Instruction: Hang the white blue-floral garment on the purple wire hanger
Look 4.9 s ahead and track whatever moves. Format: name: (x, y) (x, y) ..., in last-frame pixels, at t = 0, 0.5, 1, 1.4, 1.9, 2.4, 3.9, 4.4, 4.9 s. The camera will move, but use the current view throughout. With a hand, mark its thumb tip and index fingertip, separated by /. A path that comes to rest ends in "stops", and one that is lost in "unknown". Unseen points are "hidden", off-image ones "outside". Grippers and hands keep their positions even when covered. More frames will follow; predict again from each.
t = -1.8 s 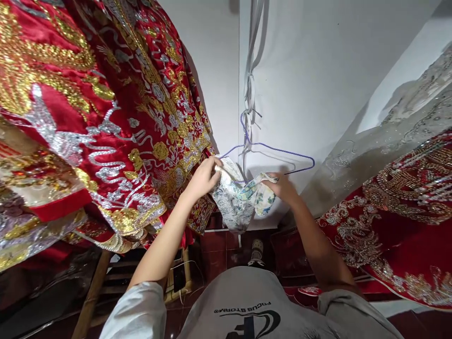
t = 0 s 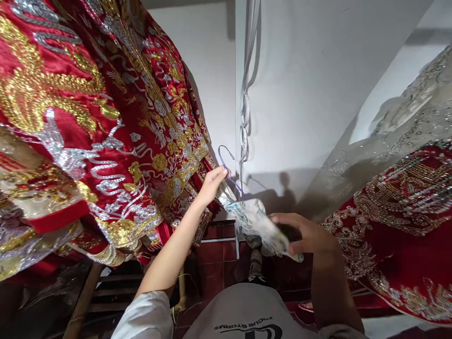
white blue-floral garment: (256, 224) (247, 266) (241, 224) (237, 205) (235, 199) (239, 198) (238, 189) (253, 201) (242, 240)
purple wire hanger: (230, 179) (259, 192) (263, 173) (247, 161) stops
left hand: (229, 170)/(228, 181) (265, 179)/(262, 190) (237, 155)/(248, 158) (196, 169)/(189, 163) (219, 206)/(218, 204) (228, 224)/(218, 218) (189, 170)/(193, 170) (217, 202)/(217, 204) (245, 210)/(247, 209)
right hand: (288, 254)/(268, 233) (264, 186)/(262, 175) (288, 173)/(289, 182) (273, 161)/(274, 169) (259, 200)/(263, 195) (242, 212)/(244, 225) (246, 197)/(247, 207) (251, 216)/(256, 227) (244, 225)/(244, 227)

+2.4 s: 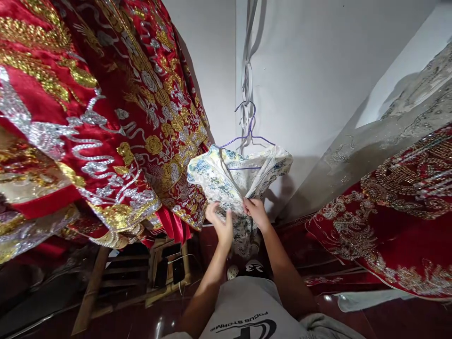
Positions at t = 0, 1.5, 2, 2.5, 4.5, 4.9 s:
white blue-floral garment: (239, 184) (238, 173) (253, 186) (243, 223) (256, 186) (255, 189)
left hand: (228, 209)/(218, 203) (186, 153)/(190, 154) (217, 187)/(217, 189) (245, 195)/(248, 194) (212, 150)/(214, 148) (208, 160)/(211, 159)
right hand: (242, 197)/(244, 209) (247, 181)/(247, 192) (252, 201)/(256, 211) (245, 209)/(245, 211) (301, 163)/(304, 165) unknown

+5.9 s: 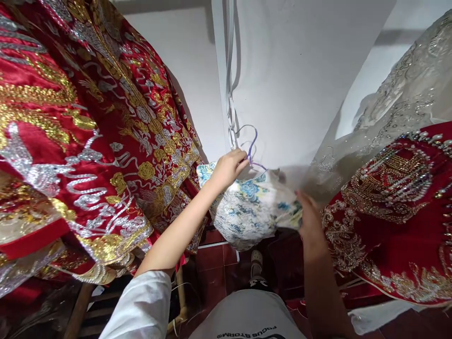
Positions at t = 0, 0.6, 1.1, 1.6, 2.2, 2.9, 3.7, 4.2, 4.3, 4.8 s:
white blue-floral garment: (249, 207) (194, 246) (218, 216) (231, 199) (222, 205) (224, 204) (237, 199) (233, 200) stops
purple wire hanger: (250, 164) (217, 170) (224, 167) (231, 163) stops
left hand: (249, 158)/(246, 163) (220, 161)/(229, 166) unknown
right hand: (294, 188)/(289, 191) (278, 228)/(269, 235) (273, 225)/(267, 234) (234, 211)/(234, 218) (228, 214)/(232, 222) (229, 221)/(232, 225) (232, 229)/(234, 238) (238, 174)/(237, 182) (236, 170)/(235, 178) (237, 180)/(235, 188)

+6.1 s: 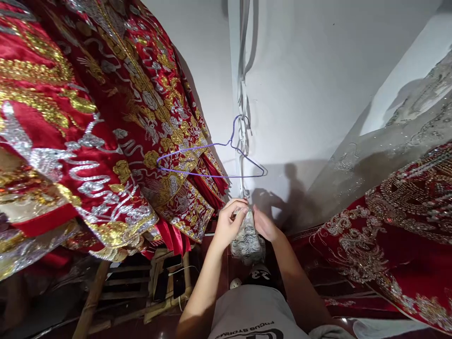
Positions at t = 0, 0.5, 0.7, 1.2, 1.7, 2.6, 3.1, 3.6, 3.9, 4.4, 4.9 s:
white blue-floral garment: (246, 235) (246, 242) (236, 240) (238, 225) (239, 206) (259, 208) (255, 192) (247, 190) (247, 217) (264, 267) (243, 253)
purple wire hanger: (222, 157) (222, 157) (222, 157) (222, 157) (222, 157) (222, 157) (243, 149) (226, 140) (222, 165) (262, 196) (265, 174)
left hand: (249, 209)/(250, 211) (233, 238)/(230, 245) (214, 229)/(212, 234) (198, 218)/(201, 222) (194, 185)/(198, 177) (217, 157)/(224, 154) (236, 146)/(239, 150) (221, 135)/(224, 141) (220, 145)/(222, 162) (264, 175)/(260, 191) (278, 159)/(275, 173)
right hand: (250, 207)/(238, 214) (250, 215)/(244, 206) (247, 202)/(237, 183) (270, 195)/(253, 183) (277, 194)/(260, 186) unknown

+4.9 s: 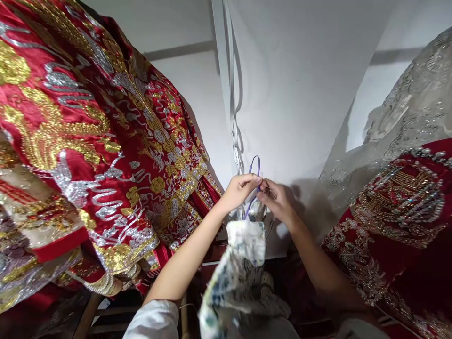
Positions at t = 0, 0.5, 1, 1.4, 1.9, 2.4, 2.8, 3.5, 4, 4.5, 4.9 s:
white blue-floral garment: (240, 273) (252, 212) (241, 214) (239, 213) (236, 213) (244, 218) (241, 221) (235, 213) (245, 228) (244, 275) (240, 253)
purple wire hanger: (253, 194) (252, 169) (240, 180) stops
left hand: (264, 181)/(264, 193) (225, 178)/(229, 172) (215, 206)/(198, 202) (218, 223)/(218, 226) (246, 242)/(244, 242) (239, 246)/(242, 249) (244, 252)/(248, 253) (213, 182)/(217, 184) (215, 224)/(214, 228) (240, 238)/(246, 238) (222, 262)/(221, 271)
right hand: (256, 192)/(261, 195) (250, 156)/(260, 169) (247, 190)/(245, 186) (238, 214)/(243, 224) (243, 231)/(245, 245) (238, 236)/(241, 248) (242, 192)/(244, 200) (239, 202)/(240, 214) (244, 230)/(252, 242) unknown

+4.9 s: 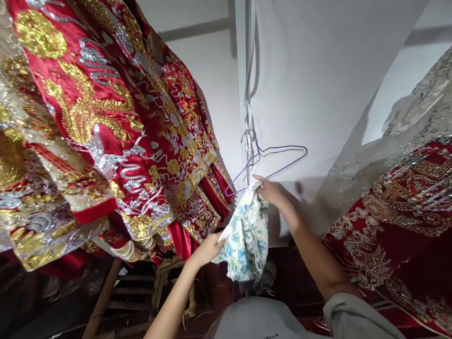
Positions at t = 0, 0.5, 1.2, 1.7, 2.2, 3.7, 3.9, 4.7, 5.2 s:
white blue-floral garment: (247, 234) (245, 220) (262, 216) (268, 210) (262, 211) (236, 214) (234, 211) (237, 208) (241, 205)
left hand: (230, 240)/(228, 249) (228, 200)/(231, 201) (219, 183)/(224, 185) (229, 167)/(231, 170) (213, 175)/(213, 178) unknown
right hand: (261, 191)/(253, 183) (264, 200)/(261, 201) (303, 180)/(302, 169) (302, 181)/(296, 187) (308, 182)/(296, 186) (255, 229)/(256, 237) (248, 225)/(253, 238) (244, 226)/(246, 238) (248, 239)/(251, 249)

